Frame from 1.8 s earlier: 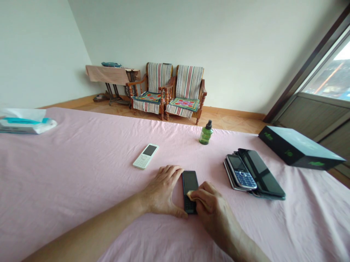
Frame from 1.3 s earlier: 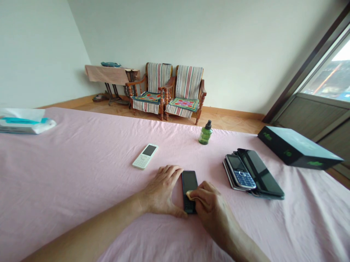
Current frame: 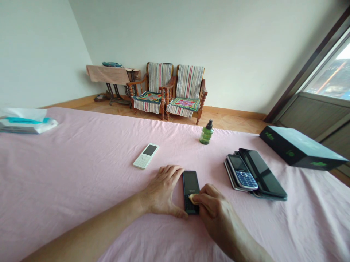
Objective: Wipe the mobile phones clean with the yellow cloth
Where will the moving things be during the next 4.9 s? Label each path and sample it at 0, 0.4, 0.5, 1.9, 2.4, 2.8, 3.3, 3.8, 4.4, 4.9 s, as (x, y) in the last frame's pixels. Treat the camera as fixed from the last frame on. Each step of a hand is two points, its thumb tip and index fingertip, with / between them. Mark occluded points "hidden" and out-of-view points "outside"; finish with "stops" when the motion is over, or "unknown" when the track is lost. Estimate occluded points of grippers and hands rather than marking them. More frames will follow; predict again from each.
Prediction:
yellow cloth: (192, 198) (195, 196) (191, 196) (186, 208) (197, 191) (197, 198) (197, 194) (192, 203) (193, 173) (198, 200)
right hand: (203, 203)/(190, 206) (204, 202)/(192, 204) (202, 202)/(188, 203) (197, 216)/(185, 222) (205, 195)/(197, 197) (207, 204)/(196, 206) (206, 199)/(195, 201) (204, 209)/(190, 214) (198, 175)/(191, 178) (203, 202)/(195, 208)

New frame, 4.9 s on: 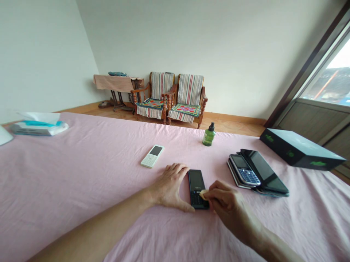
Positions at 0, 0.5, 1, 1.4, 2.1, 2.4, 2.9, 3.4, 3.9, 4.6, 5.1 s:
yellow cloth: (203, 194) (191, 171) (191, 196) (199, 201) (195, 203) (208, 203) (203, 186) (197, 169) (194, 183) (195, 201) (212, 202)
left hand: (195, 214)/(193, 170) (196, 213)/(192, 170) (194, 213)/(194, 170) (194, 212)/(194, 170) (193, 212)/(194, 170) (194, 214)/(194, 170) (198, 212)/(194, 170) (197, 213)/(195, 171) (196, 212)/(193, 170) (196, 211)/(193, 170) (199, 213)/(201, 179)
right hand: (209, 195)/(201, 201) (195, 172)/(186, 175) (199, 202)/(189, 210) (204, 212)/(195, 216) (201, 214)/(193, 217) (214, 205)/(207, 212) (208, 190)/(199, 189) (200, 169)/(194, 174) (204, 186)/(191, 188) (203, 207)/(195, 217) (206, 190)/(203, 196)

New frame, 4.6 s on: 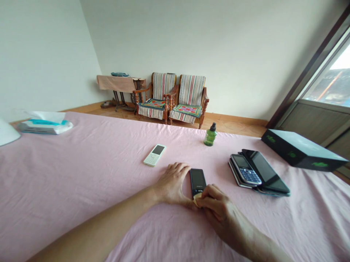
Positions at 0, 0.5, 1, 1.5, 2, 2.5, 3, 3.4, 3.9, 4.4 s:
yellow cloth: (197, 199) (214, 200) (219, 196) (220, 178) (207, 175) (213, 170) (208, 172) (203, 177) (217, 173) (194, 179)
black keypad mobile phone: (198, 186) (200, 187) (199, 182) (204, 187) (199, 179) (205, 180) (205, 178) (207, 175) (204, 182) (208, 178)
left hand: (198, 209)/(195, 170) (202, 212)/(203, 178) (195, 199)/(204, 184) (197, 199)/(204, 200) (192, 188)/(200, 184) (198, 193)/(208, 190) (198, 192)/(207, 189) (197, 191)/(207, 188) (193, 185)/(203, 184) (193, 186)/(199, 164)
right hand: (205, 205)/(197, 214) (208, 189)/(205, 194) (215, 185)/(212, 185) (223, 175)/(216, 170) (212, 182)/(203, 173) (219, 177)/(210, 168) (215, 180)/(205, 171) (210, 186)/(198, 175) (221, 182)/(211, 171) (197, 193)/(187, 179)

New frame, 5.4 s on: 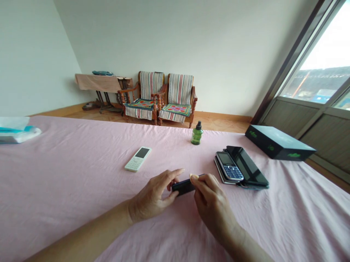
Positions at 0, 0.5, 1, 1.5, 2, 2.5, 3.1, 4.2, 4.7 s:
yellow cloth: (194, 177) (205, 196) (208, 207) (203, 197) (208, 208) (207, 207) (205, 190) (192, 178) (191, 176)
black keypad mobile phone: (185, 186) (187, 184) (186, 184) (186, 184) (188, 182) (188, 183) (186, 177) (183, 189) (183, 186)
left hand: (175, 190)/(184, 172) (173, 189)/(183, 186) (172, 187)/(184, 183) (173, 188)/(184, 183) (175, 189)/(183, 186) (175, 189)/(183, 187) (178, 177)/(177, 176) (182, 198)/(192, 186) (177, 195)/(180, 192)
right hand: (198, 187)/(188, 177) (204, 178)/(199, 172) (206, 183)/(199, 186) (201, 176)/(196, 173) (207, 186)/(203, 195) (207, 186)/(205, 196) (205, 174)/(200, 169) (197, 186)/(186, 177) (197, 183)/(187, 177)

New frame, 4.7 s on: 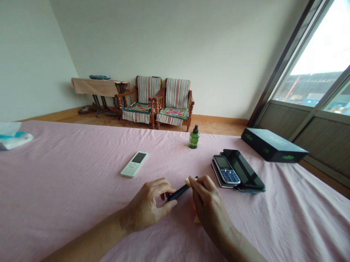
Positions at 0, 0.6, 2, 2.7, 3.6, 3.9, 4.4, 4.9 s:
yellow cloth: (189, 181) (176, 194) (168, 200) (198, 196) (187, 187) (177, 195) (185, 190) (203, 189)
black keypad mobile phone: (180, 191) (185, 188) (188, 188) (182, 188) (180, 187) (182, 186) (178, 187) (184, 191)
left hand: (175, 201)/(177, 198) (176, 207)/(176, 206) (177, 203)/(171, 210) (174, 196)/(181, 188) (177, 195)/(182, 189) (176, 197)/(178, 186) (177, 196)/(179, 195) (173, 201)/(181, 197)
right hand: (194, 188)/(184, 182) (184, 203)/(171, 194) (177, 209)/(161, 202) (197, 182)/(190, 178) (194, 206)/(187, 186) (179, 216)/(167, 194) (193, 206)/(181, 188) (207, 184)/(198, 177)

